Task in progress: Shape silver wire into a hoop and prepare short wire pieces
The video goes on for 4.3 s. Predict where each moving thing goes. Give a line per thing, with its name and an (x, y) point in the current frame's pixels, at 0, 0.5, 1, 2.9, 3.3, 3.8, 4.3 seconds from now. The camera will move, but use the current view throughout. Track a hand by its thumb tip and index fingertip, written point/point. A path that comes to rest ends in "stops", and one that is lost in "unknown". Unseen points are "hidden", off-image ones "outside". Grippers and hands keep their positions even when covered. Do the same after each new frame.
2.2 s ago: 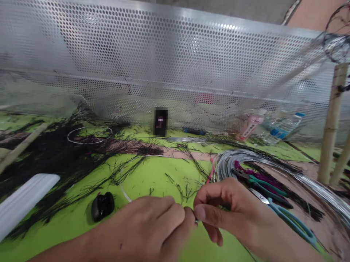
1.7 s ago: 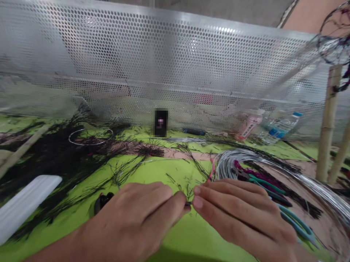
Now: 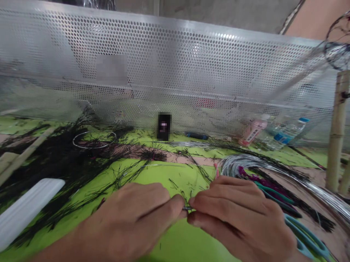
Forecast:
silver wire hoop: (161, 189) (160, 195) (157, 199) (152, 193) (151, 193) (166, 199) (167, 199)
short thin binding wire: hidden hidden (204, 234) (164, 189) hidden hidden hidden
left hand: (173, 206)/(180, 211) (176, 229)/(180, 230) (174, 222)/(176, 219) (165, 214)/(167, 225) (173, 215)/(177, 228) (181, 209)/(184, 199) (178, 202)/(178, 207)
right hand: (191, 212)/(191, 210) (198, 212)/(195, 220) (194, 198)/(191, 212) (208, 229)/(194, 228) (206, 229)/(200, 243) (204, 207)/(194, 208) (196, 203)/(196, 211)

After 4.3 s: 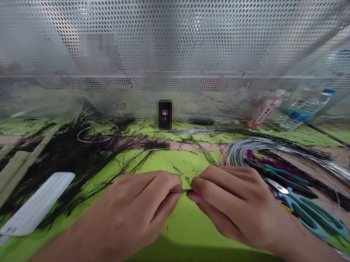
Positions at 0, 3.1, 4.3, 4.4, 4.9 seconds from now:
silver wire hoop: (164, 186) (136, 200) (160, 184) (161, 183) (164, 183)
yellow and black needle-nose pliers: (284, 207) outside hidden hidden hidden
short thin binding wire: hidden (205, 192) (206, 217) stops
left hand: (174, 188)/(176, 193) outside (212, 233)/(214, 202) stops
right hand: (195, 189)/(196, 197) outside/(285, 233) unknown

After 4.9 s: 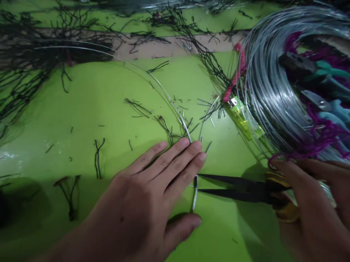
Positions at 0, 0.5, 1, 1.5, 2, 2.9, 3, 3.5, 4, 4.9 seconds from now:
silver wire hoop: (90, 153) (87, 162) (85, 172) (87, 173) (88, 170) (86, 170) (87, 170) (89, 169) (86, 172) (95, 166)
short thin binding wire: (192, 186) (192, 186) (192, 186) (192, 186) (192, 186) (192, 186) (192, 186) (192, 186) (186, 182) (183, 182)
left hand: (200, 210)/(206, 157) (200, 210)/(207, 158) (196, 198)/(208, 154) (192, 193)/(202, 150) (194, 195)/(204, 152) (191, 193)/(202, 152) (192, 192)/(201, 153) (194, 192)/(204, 153) (193, 191)/(201, 152) (195, 203)/(199, 148)

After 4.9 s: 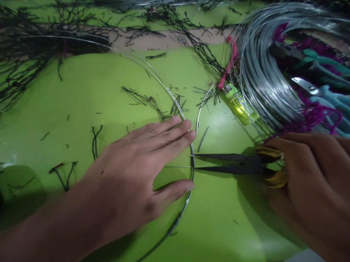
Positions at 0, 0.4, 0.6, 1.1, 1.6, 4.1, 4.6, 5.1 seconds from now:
silver wire hoop: (90, 149) (91, 147) (91, 148) (90, 150) (92, 149) (38, 175) (68, 200) hidden
yellow and black needle-nose pliers: (260, 165) (258, 165) (258, 165) (259, 162) (260, 163) (333, 119) stops
short thin binding wire: (180, 167) (180, 167) (180, 167) (180, 167) (180, 167) hidden (176, 256) hidden
left hand: (194, 186)/(195, 133) (195, 189)/(197, 136) (197, 186)/(196, 136) (193, 182)/(197, 136) (194, 183)/(196, 136) (186, 187)/(177, 188) unknown
right hand: (270, 172)/(261, 146) (269, 175)/(264, 161) (269, 173)/(267, 165) (276, 165)/(273, 161) (278, 167)/(270, 149) (230, 160)/(199, 143) (214, 233)/(215, 226) unknown

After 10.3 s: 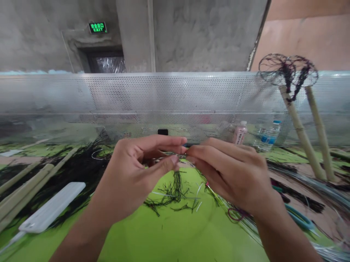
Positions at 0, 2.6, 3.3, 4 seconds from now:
silver wire hoop: (183, 155) (172, 179) (171, 177) (197, 178)
green-handled wire cutters: hidden (210, 235) (201, 231) (193, 170)
short thin binding wire: (178, 160) (194, 253) (194, 245) hidden
left hand: (184, 159)/(186, 143) (179, 200)/(175, 210) (182, 207)/(177, 217) (167, 182)/(171, 191)
right hand: (195, 155)/(188, 161) (204, 259)/(197, 222) (185, 237)/(182, 218) (186, 172)/(183, 159)

